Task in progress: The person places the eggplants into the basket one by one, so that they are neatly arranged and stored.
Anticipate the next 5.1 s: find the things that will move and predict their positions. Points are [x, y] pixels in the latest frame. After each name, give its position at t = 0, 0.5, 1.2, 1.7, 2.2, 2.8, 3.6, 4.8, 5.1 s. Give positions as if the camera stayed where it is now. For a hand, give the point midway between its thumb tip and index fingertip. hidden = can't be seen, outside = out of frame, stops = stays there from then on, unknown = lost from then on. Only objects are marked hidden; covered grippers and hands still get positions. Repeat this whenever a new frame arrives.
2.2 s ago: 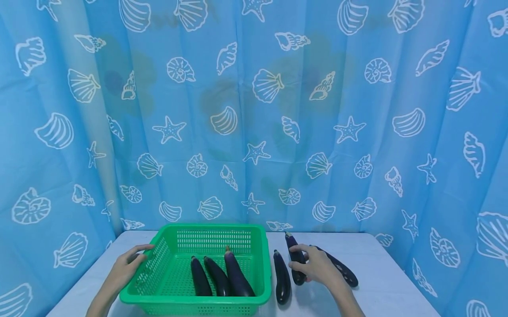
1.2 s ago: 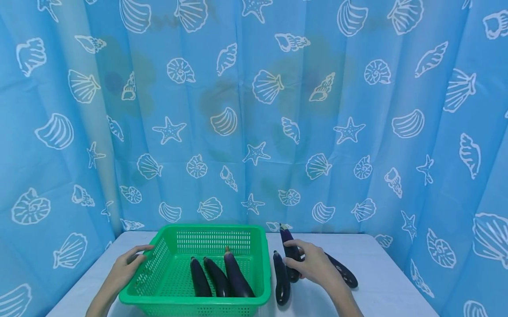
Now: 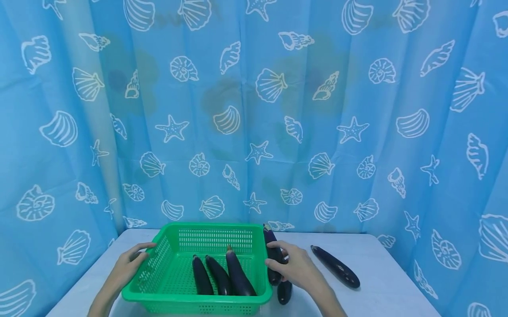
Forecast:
dark purple eggplant with pale stem: [273, 254] [263, 254] [252, 254] [247, 257] [240, 262] [232, 269] [229, 273] stops
right hand: [269, 249] [259, 248] [248, 249] [243, 252] [236, 257] [228, 264] [227, 266] [231, 266] [231, 268]

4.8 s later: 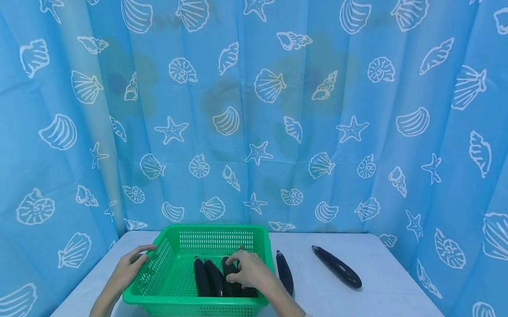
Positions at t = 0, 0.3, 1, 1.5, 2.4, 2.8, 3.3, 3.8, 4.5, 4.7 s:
right hand: [232, 267] [232, 269] [232, 272] [232, 268] [244, 256] [255, 251] [266, 249] [271, 252] [277, 254] [277, 256]

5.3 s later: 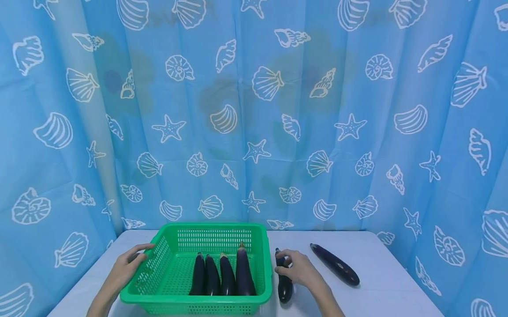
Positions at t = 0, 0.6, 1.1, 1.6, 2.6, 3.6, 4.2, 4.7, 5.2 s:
slim glossy dark eggplant: [284, 276] [284, 277] [284, 278] [284, 278] [287, 271] [285, 259] [277, 253] [264, 252] [251, 256]
right hand: [279, 259] [279, 265] [280, 267] [280, 267] [283, 260] [281, 248] [272, 244] [260, 243] [247, 248]

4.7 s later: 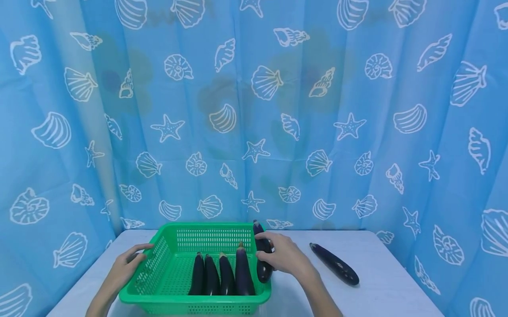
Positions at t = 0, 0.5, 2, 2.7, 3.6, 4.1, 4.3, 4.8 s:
slim glossy dark eggplant: [264, 252] [250, 256] [235, 272] [236, 273] [230, 276] stops
right hand: [260, 242] [246, 248] [232, 264] [232, 265] [231, 270] [229, 266] [231, 265] [238, 260]

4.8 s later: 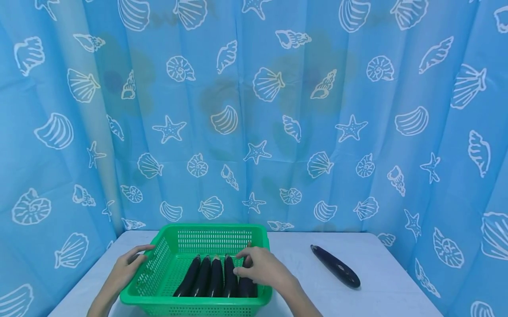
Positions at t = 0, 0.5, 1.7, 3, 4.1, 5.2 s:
right hand: [239, 261] [255, 252] [282, 257] [305, 254] [327, 253] [325, 265]

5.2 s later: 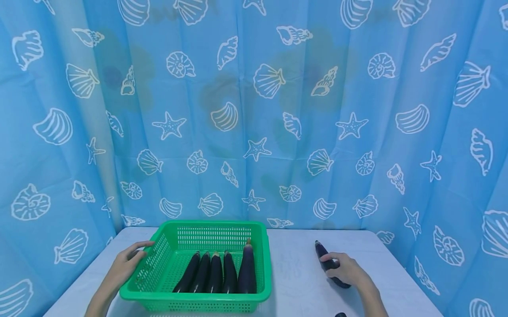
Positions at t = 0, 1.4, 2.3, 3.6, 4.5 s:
long dark purple eggplant: [331, 265] [327, 263] [317, 251] [289, 251] [262, 252]
right hand: [324, 262] [320, 257] [311, 246] [284, 247] [256, 249]

